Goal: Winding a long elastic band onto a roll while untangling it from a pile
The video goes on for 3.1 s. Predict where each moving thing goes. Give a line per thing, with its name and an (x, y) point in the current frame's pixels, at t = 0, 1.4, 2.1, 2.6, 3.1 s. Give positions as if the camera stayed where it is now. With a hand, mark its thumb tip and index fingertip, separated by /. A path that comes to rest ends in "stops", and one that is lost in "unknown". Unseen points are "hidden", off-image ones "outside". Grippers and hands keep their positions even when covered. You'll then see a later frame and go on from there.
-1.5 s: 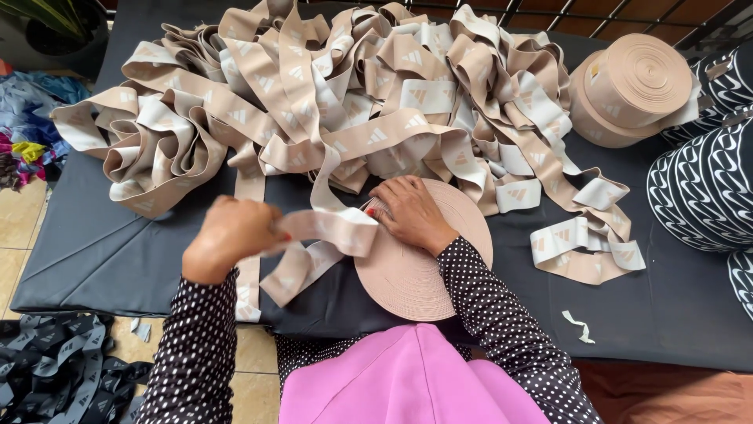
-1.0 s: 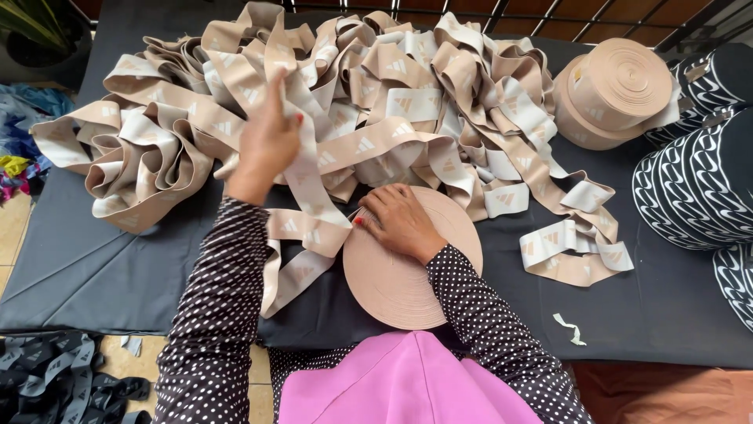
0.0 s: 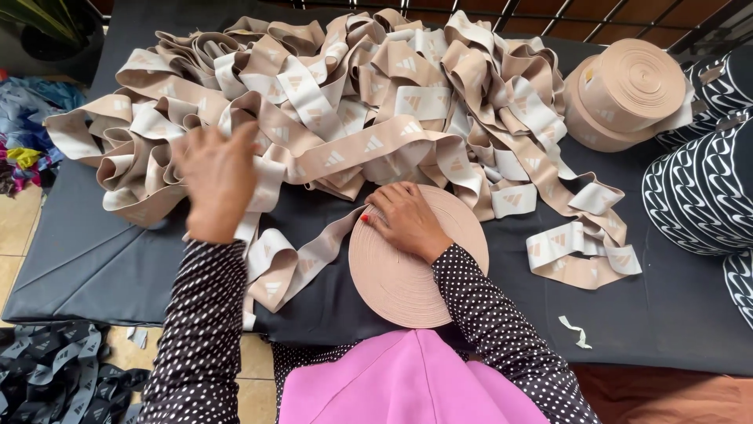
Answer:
loose beige and white elastic band: (253, 165) (267, 208) (253, 120) hidden hidden
left hand: (252, 152)/(255, 131) (79, 208)/outside (237, 95)/(230, 101) unknown

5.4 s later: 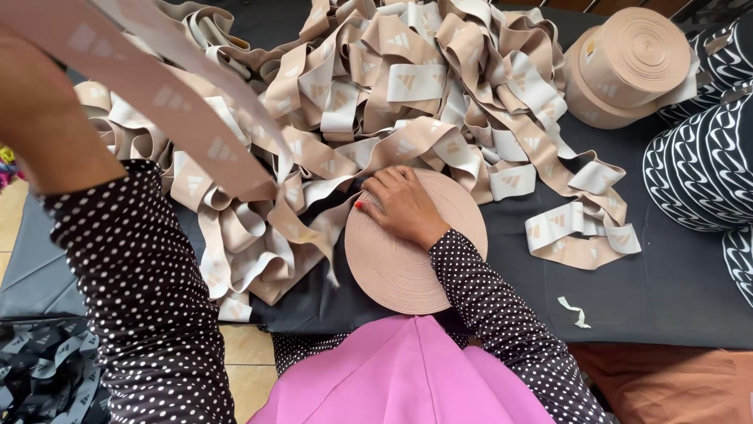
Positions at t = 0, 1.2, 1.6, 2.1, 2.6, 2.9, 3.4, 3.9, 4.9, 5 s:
loose beige and white elastic band: (218, 153) (242, 192) (249, 198) (243, 203) stops
left hand: (41, 2)/(24, 8) (311, 168)/(313, 138) (334, 224)/(355, 199) (322, 256)/(339, 236) (322, 266)/(336, 250) (327, 274)/(339, 253) (323, 285)/(339, 252) (330, 260)/(339, 236) (327, 276)/(339, 244) (328, 276)/(339, 244)
right hand: (355, 203)/(364, 190) (357, 205)/(365, 191) (358, 205)/(364, 189) (400, 209)/(406, 173) (391, 230)/(404, 180) (366, 260)/(362, 208) (387, 222)/(379, 177) (398, 214)/(411, 173) (411, 171)/(417, 138) (431, 156)/(440, 139)

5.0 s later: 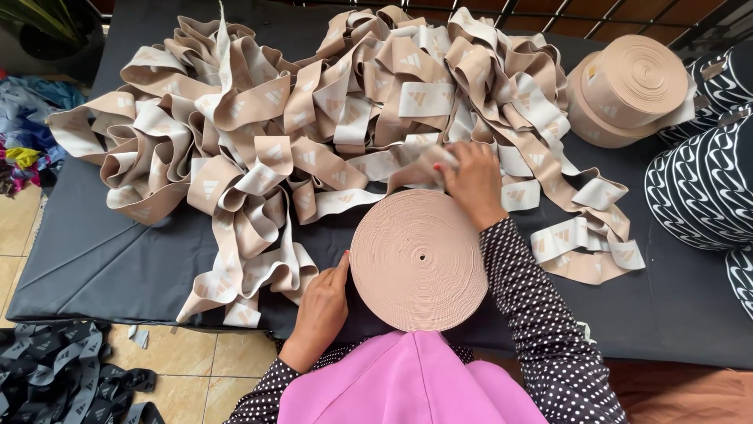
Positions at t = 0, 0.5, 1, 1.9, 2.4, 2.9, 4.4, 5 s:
large flat roll of beige elastic: (419, 259) (420, 259) (419, 260) (418, 254) (421, 255) (419, 254) (436, 257) (434, 255)
left hand: (335, 284)/(347, 253) (338, 283)/(346, 253) (347, 287)/(346, 256) (349, 271)/(357, 210) (339, 263)/(350, 237) (335, 262)/(343, 242) (386, 283)/(363, 215) (394, 251)/(375, 216)
right hand: (438, 169)/(447, 152) (443, 163)/(449, 150) (389, 248)/(376, 218) (398, 223)/(400, 195) (384, 248)/(386, 205) (367, 245)/(361, 209) (386, 232)/(387, 201) (435, 218)/(447, 175)

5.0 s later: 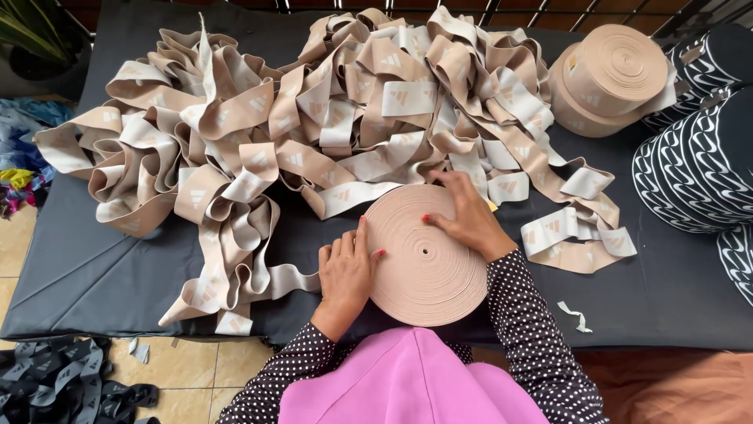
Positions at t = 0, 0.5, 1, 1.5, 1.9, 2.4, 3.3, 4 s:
large flat roll of beige elastic: (424, 254) (395, 256) (388, 260) (392, 263) (403, 265) (409, 258) (411, 264) (423, 259)
left hand: (384, 252)/(363, 218) (367, 219)/(370, 183) (359, 212)/(359, 181) (341, 230)/(343, 213) (347, 272)/(334, 245) (349, 235)/(355, 213) (265, 265)/(264, 245) (186, 255)/(220, 203)
right hand: (423, 217)/(432, 175) (435, 236)/(451, 210) (399, 212)/(400, 188) (376, 207)/(381, 194) (390, 207)/(396, 195) (418, 202)/(428, 192) (376, 215)/(383, 200) (396, 204)/(406, 192)

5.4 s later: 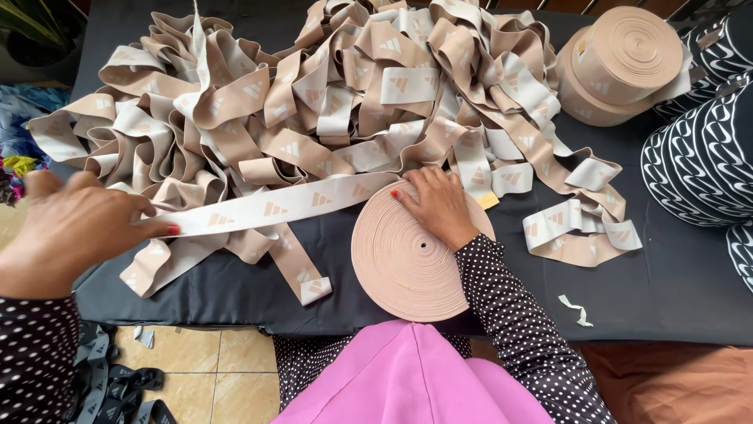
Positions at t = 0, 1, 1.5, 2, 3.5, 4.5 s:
loose beige and white elastic band: (229, 214) (225, 214) (203, 139) (200, 94) (242, 167) (241, 172)
left hand: (180, 223)/(153, 222) (229, 226)/(200, 189) (137, 110)/(112, 90) (75, 21)/outside (330, 242)/(338, 237) (355, 277)/(352, 232)
right hand: (395, 193)/(406, 179) (391, 191)/(403, 178) (392, 191)/(403, 178) (393, 190)/(404, 177) (384, 227)/(386, 184) (451, 237)/(470, 204)

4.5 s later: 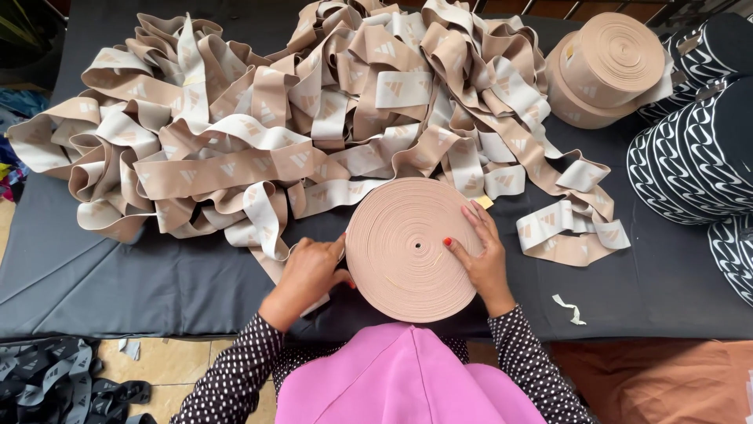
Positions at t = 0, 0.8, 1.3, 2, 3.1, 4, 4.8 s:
loose beige and white elastic band: (232, 177) (231, 174) (228, 175) (230, 175) (228, 174) (232, 195) (232, 191)
left hand: (349, 282)/(346, 236) (329, 247)/(340, 235) (327, 272)/(328, 260) (346, 287)/(335, 243) (324, 238)/(334, 230) (247, 234)/(239, 227) (258, 197)/(250, 209)
right hand: (445, 241)/(463, 207) (413, 257)/(418, 217) (361, 263)/(350, 226) (412, 208)/(434, 176) (433, 227)/(459, 188) (377, 192)/(384, 169) (376, 192)/(383, 169)

